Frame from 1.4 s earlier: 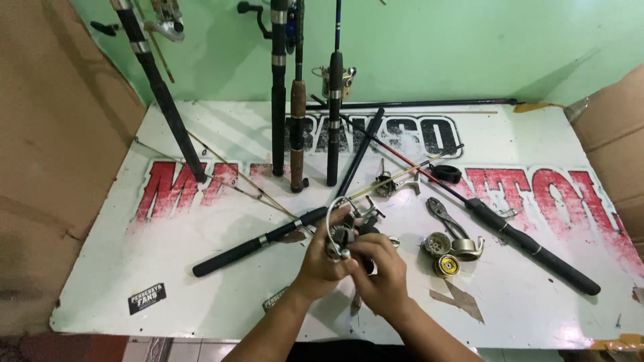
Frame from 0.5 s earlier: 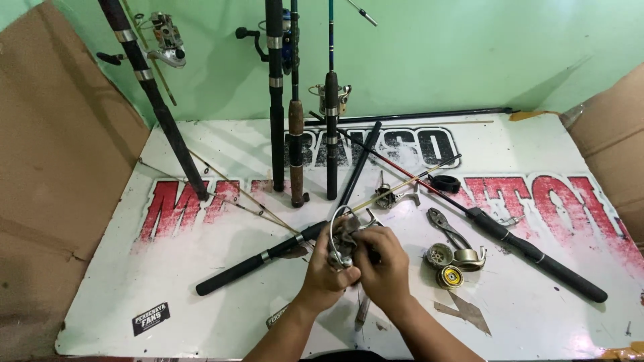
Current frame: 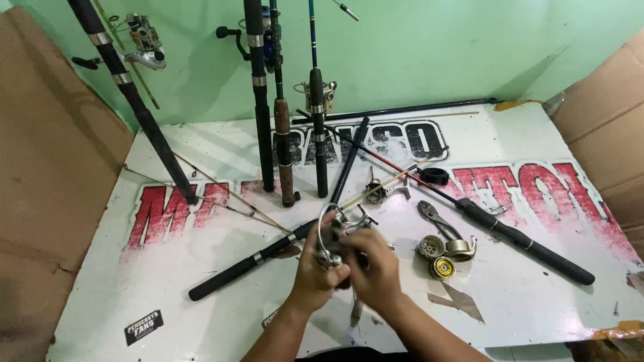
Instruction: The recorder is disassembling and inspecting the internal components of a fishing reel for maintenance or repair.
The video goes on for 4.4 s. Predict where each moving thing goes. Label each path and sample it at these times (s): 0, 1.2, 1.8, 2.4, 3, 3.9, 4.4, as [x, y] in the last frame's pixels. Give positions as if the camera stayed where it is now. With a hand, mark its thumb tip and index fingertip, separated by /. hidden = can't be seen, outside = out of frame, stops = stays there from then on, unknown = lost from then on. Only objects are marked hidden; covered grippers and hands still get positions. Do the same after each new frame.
gray-brown piece of sandpaper: [359, 256] [343, 248] [330, 242] [338, 250] [344, 259] [332, 242] [341, 245]
left hand: [345, 270]/[333, 216] [321, 260]/[337, 219] [314, 248]/[333, 216] [323, 254]/[331, 215] [331, 255]/[336, 216] [326, 256]/[330, 214] [323, 254]/[331, 214]
right hand: [346, 253]/[344, 239] [341, 250]/[341, 243] [333, 259]/[331, 253] [336, 255]/[333, 247] [348, 242]/[347, 228] [333, 259]/[334, 250] [340, 247]/[339, 240]

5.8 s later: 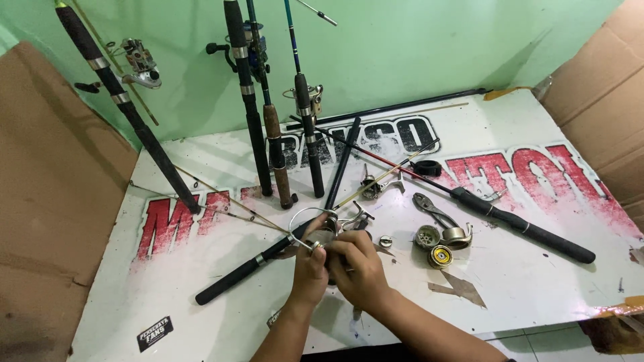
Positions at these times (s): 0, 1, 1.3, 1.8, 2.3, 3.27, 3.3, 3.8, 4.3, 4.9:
silver reel rotor with bail wire: [317, 236] [315, 237] [317, 239] [313, 239] [314, 238] [317, 248] [317, 248] [317, 243] [310, 246] [315, 255]
gray-brown piece of sandpaper: [325, 241] [325, 239] [330, 241] [323, 244] [321, 242] [337, 275] [337, 275] [335, 275] [337, 274] [337, 252]
left hand: [321, 249]/[327, 216] [311, 249]/[321, 216] [316, 255]/[327, 220] [309, 253]/[321, 218] [306, 245]/[321, 216] [274, 248]/[321, 235] [275, 247]/[321, 235] [293, 239]/[305, 212] [330, 264]/[299, 219] [309, 261]/[315, 230]
right hand: [328, 255]/[330, 247] [331, 252]/[330, 236] [336, 245]/[332, 232] [332, 252]/[325, 243] [329, 257]/[324, 248] [344, 247]/[340, 236] [344, 248]/[340, 236] [338, 259]/[335, 244] [332, 265]/[328, 253] [335, 246]/[330, 233]

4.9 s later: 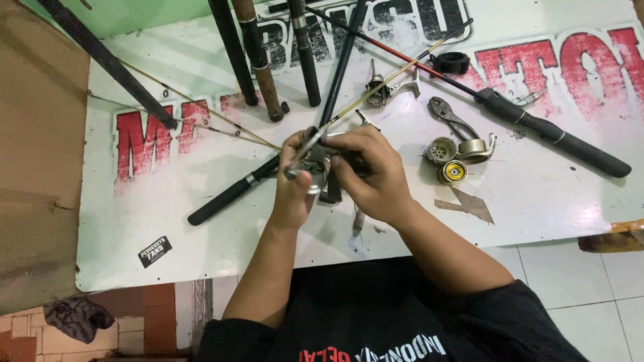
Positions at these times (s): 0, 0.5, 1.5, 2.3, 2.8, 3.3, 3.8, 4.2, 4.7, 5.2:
silver reel rotor with bail wire: [310, 166] [304, 157] stops
gray-brown piece of sandpaper: [336, 165] [311, 160] [316, 159] [316, 156] [316, 150] [316, 151] [314, 153] stops
left hand: [302, 175]/[310, 135] [297, 170]/[305, 128] [298, 169]/[302, 121] [298, 162]/[311, 123] [299, 159]/[311, 122] [308, 160]/[307, 121] [303, 159]/[307, 118] stops
right hand: [334, 157]/[328, 141] [324, 179]/[312, 174] [329, 166]/[324, 160] [327, 172]/[324, 168] [328, 171]/[320, 164] [330, 172]/[320, 167] [329, 171]/[323, 166] [326, 176]/[315, 174] [324, 175]/[326, 149] [328, 170]/[324, 161]

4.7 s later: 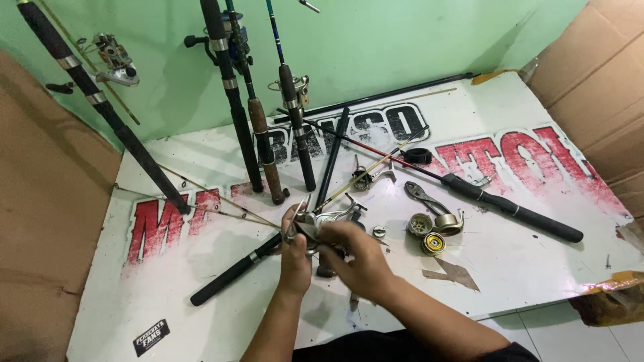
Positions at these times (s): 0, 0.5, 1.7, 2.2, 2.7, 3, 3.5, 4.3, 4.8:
right hand: [322, 250]/[323, 227] [326, 246]/[321, 238] [324, 249]/[318, 242] [323, 248]/[320, 242] [322, 250]/[317, 244] [325, 245]/[319, 236] [323, 245]/[317, 239] [327, 241]/[323, 228] [328, 238]/[326, 232]

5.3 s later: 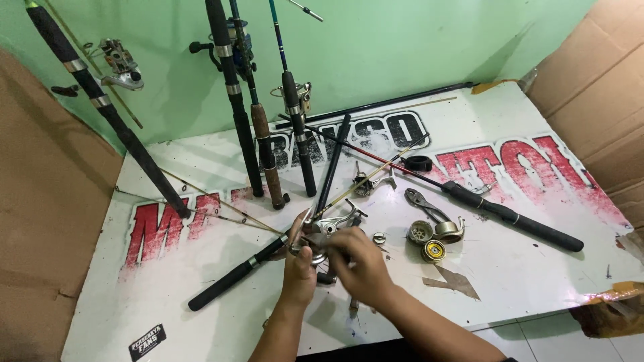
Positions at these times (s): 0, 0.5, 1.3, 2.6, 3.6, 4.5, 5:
right hand: [330, 251]/[323, 244] [327, 251]/[322, 244] [332, 248]/[327, 236] [331, 255]/[324, 244] [328, 253]/[323, 244] [322, 263]/[316, 256] [321, 263]/[316, 256]

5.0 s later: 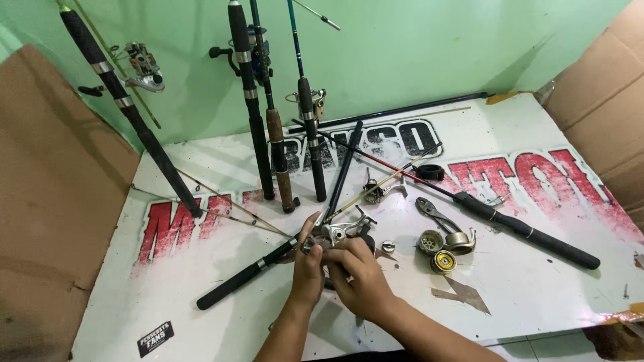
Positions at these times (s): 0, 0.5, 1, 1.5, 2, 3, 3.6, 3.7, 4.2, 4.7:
right hand: [329, 265]/[326, 257] [330, 265]/[327, 259] [334, 263]/[331, 256] [341, 258]/[335, 253] [340, 257]/[335, 251] [338, 252]/[332, 240] [330, 259]/[327, 250] [337, 252]/[332, 247] [337, 258]/[331, 251] [341, 261]/[336, 252]

